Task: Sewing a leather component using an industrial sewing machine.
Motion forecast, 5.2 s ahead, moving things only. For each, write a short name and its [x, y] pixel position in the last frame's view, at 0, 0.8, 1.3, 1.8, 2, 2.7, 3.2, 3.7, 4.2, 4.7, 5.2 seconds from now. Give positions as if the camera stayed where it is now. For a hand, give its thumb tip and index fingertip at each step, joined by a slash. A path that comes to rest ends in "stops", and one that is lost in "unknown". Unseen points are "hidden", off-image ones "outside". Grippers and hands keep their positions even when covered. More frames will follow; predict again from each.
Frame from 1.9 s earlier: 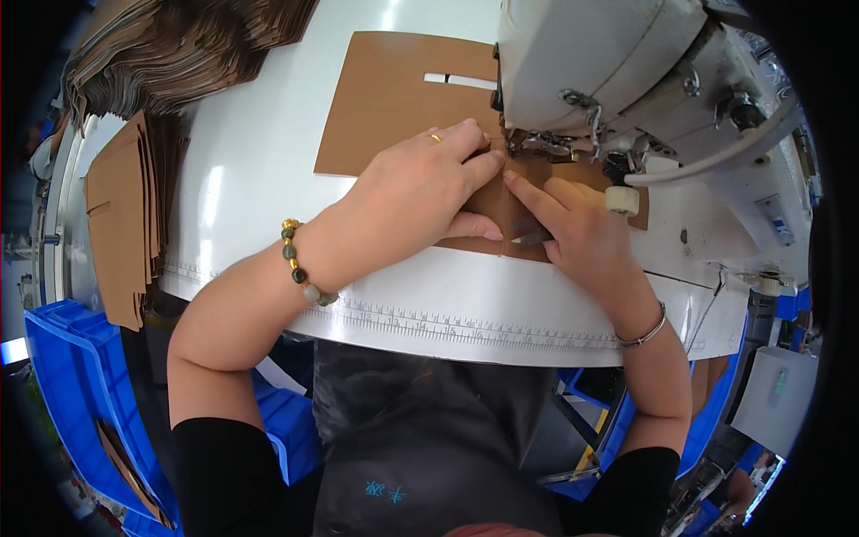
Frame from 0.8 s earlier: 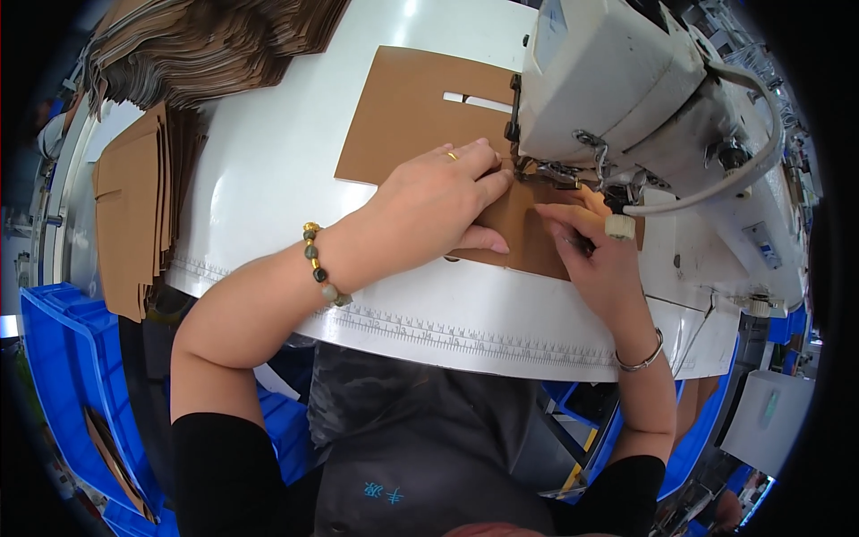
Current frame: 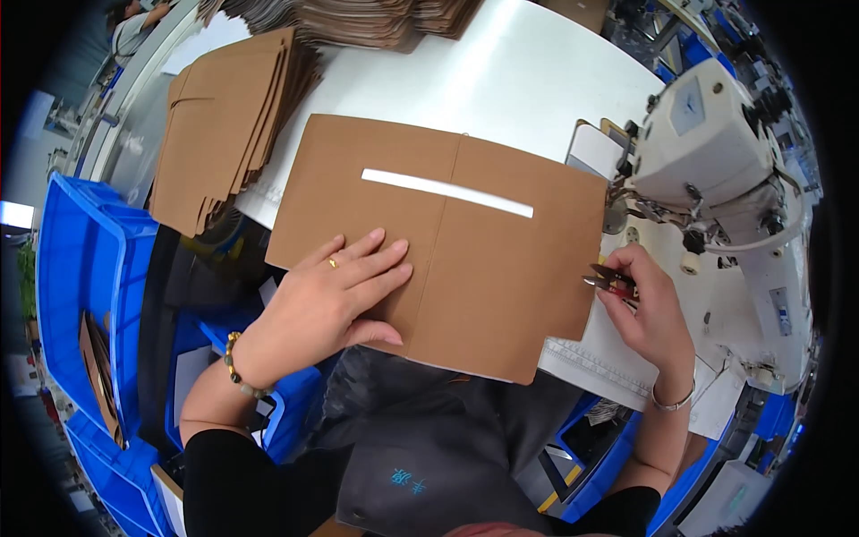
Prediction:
brown slotted leather panel: [440, 239] [436, 243] [434, 243] [433, 237] [436, 234] [395, 192] [175, 134] [221, 123] [234, 114] stops
red and black thread snips: [612, 283] [456, 263] [454, 262] [504, 233] [505, 231] [508, 234] [488, 238] [474, 267] [470, 287] [462, 286] [458, 279]
left hand: [394, 333]/[407, 263] [420, 250]/[414, 235] [408, 252]/[397, 238] [290, 273]/[277, 269] [287, 265]/[280, 263] [256, 170]/[269, 151] [103, 141]/[113, 136] [178, 113]/[147, 108] outside outside unknown
right hand: [603, 289]/[605, 267] [458, 277]/[465, 261] [460, 272]/[464, 262] [497, 236]/[507, 221] [498, 237]/[508, 222] [497, 241]/[509, 222] [484, 252]/[496, 224] [469, 275]/[483, 238] [461, 267]/[488, 264] [460, 270]/[483, 264] [463, 267]/[479, 263]

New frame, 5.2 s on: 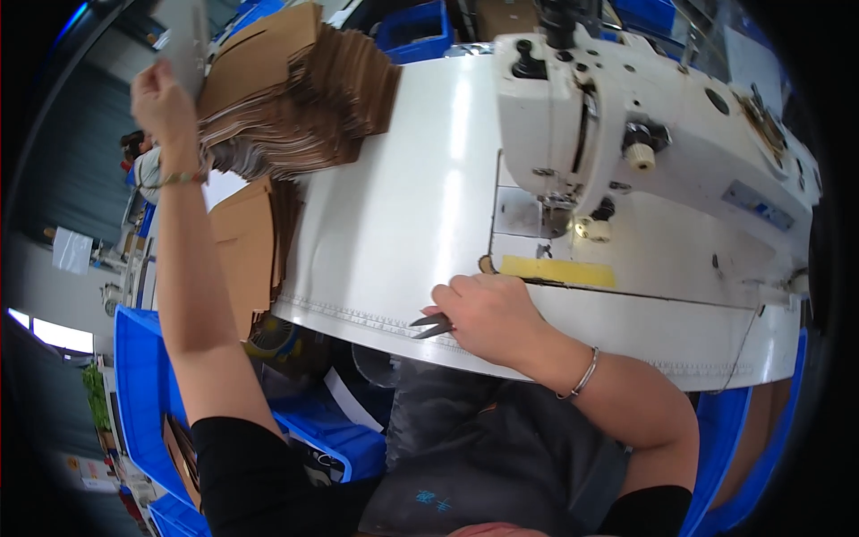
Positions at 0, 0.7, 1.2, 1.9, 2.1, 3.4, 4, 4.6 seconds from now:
brown slotted leather panel: [185, 38] [450, 250] [493, 232] [547, 243] [542, 228] [528, 211] stops
red and black thread snips: [434, 325] hidden hidden [669, 304] [653, 287] [569, 285] [579, 284] hidden
left hand: [169, 58]/[169, 65] [423, 321]/[433, 310] [397, 297]/[428, 253] [518, 340]/[533, 259] [524, 320]/[534, 244] [515, 218]/[520, 214] [534, 267]/[538, 228] [545, 287]/[543, 217]
right hand: [436, 315]/[446, 308] [504, 301]/[503, 269] [540, 284]/[538, 259] [683, 299]/[676, 263] [658, 274]/[652, 242] [575, 267]/[562, 234] [583, 264]/[565, 231] unknown

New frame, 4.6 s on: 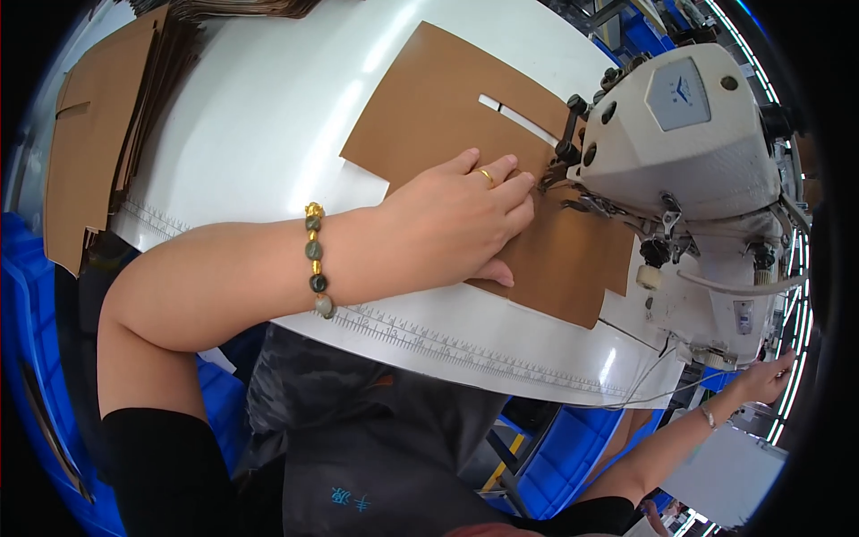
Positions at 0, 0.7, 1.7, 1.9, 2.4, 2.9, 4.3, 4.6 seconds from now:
red and black thread snips: hidden hidden hidden [615, 324] [528, 274] [525, 267] [536, 264] [542, 262]
right hand: [784, 354]/[781, 348] [755, 355]/[752, 361] [730, 377]/[727, 366] [627, 295]/[630, 274] [531, 268]/[524, 214] [534, 260]/[524, 211] [546, 255]/[532, 205] [546, 256]/[544, 221]

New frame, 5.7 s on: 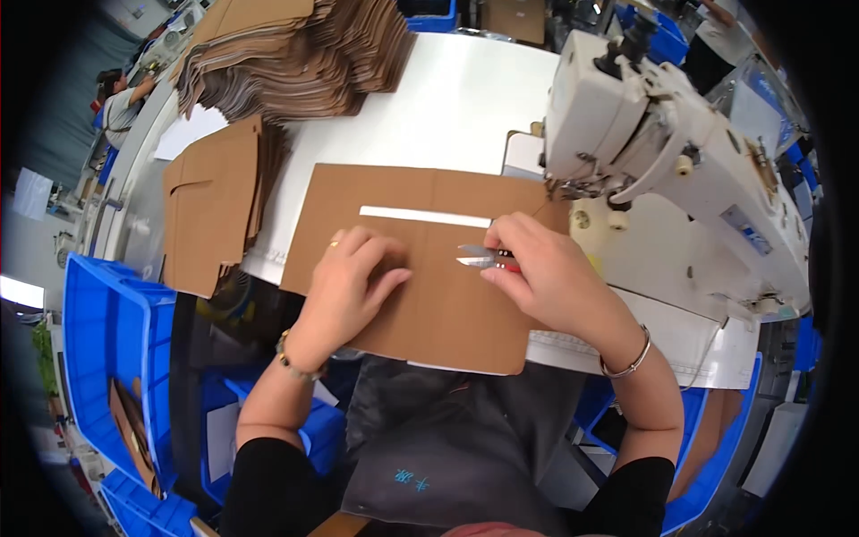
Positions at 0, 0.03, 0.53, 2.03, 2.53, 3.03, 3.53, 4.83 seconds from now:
brown slotted leather panel: [423, 262] [424, 261] [422, 265] [448, 250] [443, 252] [185, 190] [221, 195] [221, 195]
brown slotted leather panel: [248, 16] [248, 16] [248, 16] [248, 16] [248, 16] [248, 16] [248, 16] outside
red and black thread snips: [487, 258] [481, 257] [442, 270] [474, 230] [470, 232] [488, 229] [478, 236] [460, 271]
left hand: [401, 285]/[397, 257] [404, 277]/[399, 255] [407, 259]/[399, 254] [290, 315]/[284, 309] [323, 282]/[333, 294] [89, 212]/[97, 199] [158, 198]/[124, 197] [274, 4]/[267, 10]
right hand: [493, 279]/[502, 254] [485, 278]/[494, 254] [444, 285]/[455, 270] [477, 238]/[486, 232] [475, 240]/[485, 235] [482, 236]/[490, 227] [473, 243]/[482, 232] [460, 275]/[468, 259]

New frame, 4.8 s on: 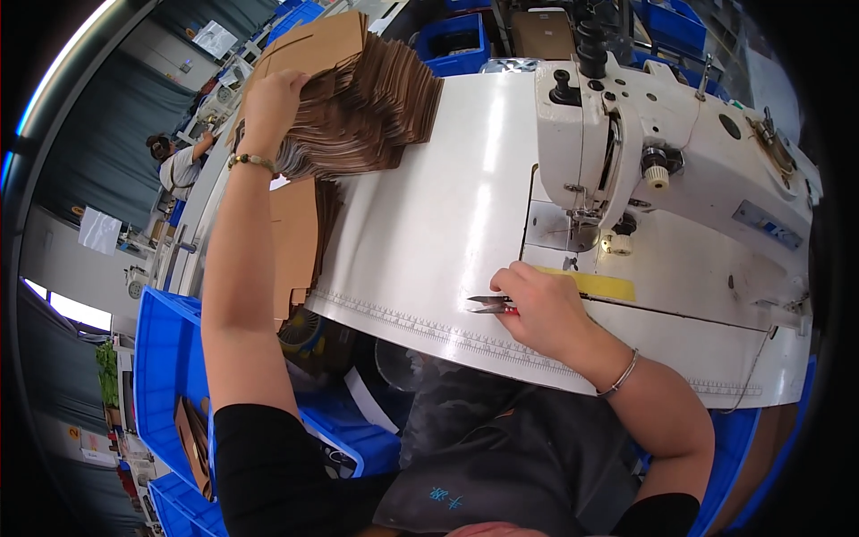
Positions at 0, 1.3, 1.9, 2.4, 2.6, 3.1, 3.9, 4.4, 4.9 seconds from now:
brown slotted leather panel: [309, 51] [316, 47] [453, 230] [501, 262] [512, 250] [584, 260] [578, 254] [567, 239] [564, 232]
red and black thread snips: [495, 305] [491, 305] [514, 314] [625, 307] [628, 286] [636, 317] [678, 297] [753, 333] hidden
left hand: [304, 75]/[300, 79] [284, 41]/[280, 50] [469, 320]/[465, 310] [496, 324]/[509, 267] [507, 309]/[517, 250] [504, 310]/[513, 253] [548, 277]/[553, 233] [559, 313]/[569, 253] [569, 310]/[574, 254]
right hand: [496, 308]/[501, 293] [497, 308]/[500, 295] [538, 295]/[533, 268] [641, 296]/[628, 272] [643, 275]/[630, 253] [654, 302]/[659, 303] [693, 287]/[686, 269] [763, 307]/[760, 275] unknown

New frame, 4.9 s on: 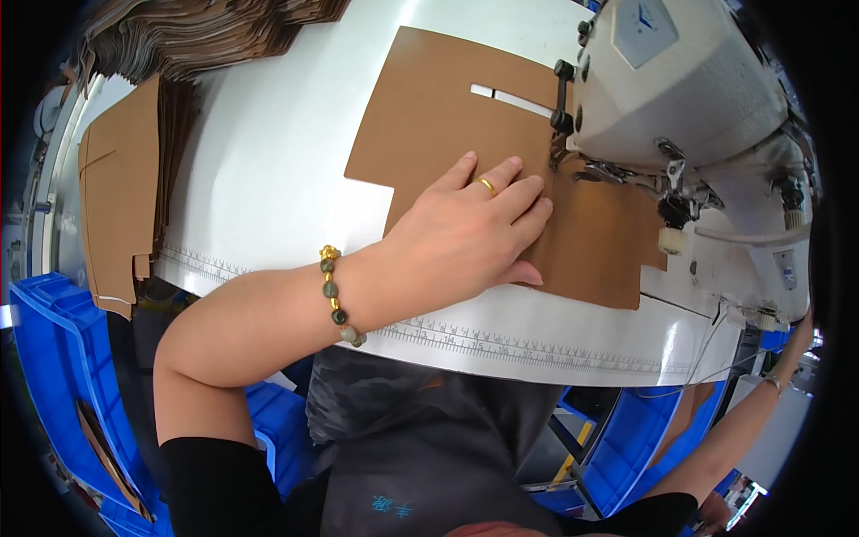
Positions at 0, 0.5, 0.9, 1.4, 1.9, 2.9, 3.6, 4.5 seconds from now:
red and black thread snips: hidden hidden hidden hidden [659, 315] [585, 226] [576, 207] [595, 270]
right hand: [810, 306]/[812, 296] [795, 330]/[809, 312] [799, 322]/[797, 314] [797, 325]/[793, 319] [673, 280]/[672, 245] [565, 234]/[586, 202] [549, 229]/[588, 211] [582, 281]/[590, 220]

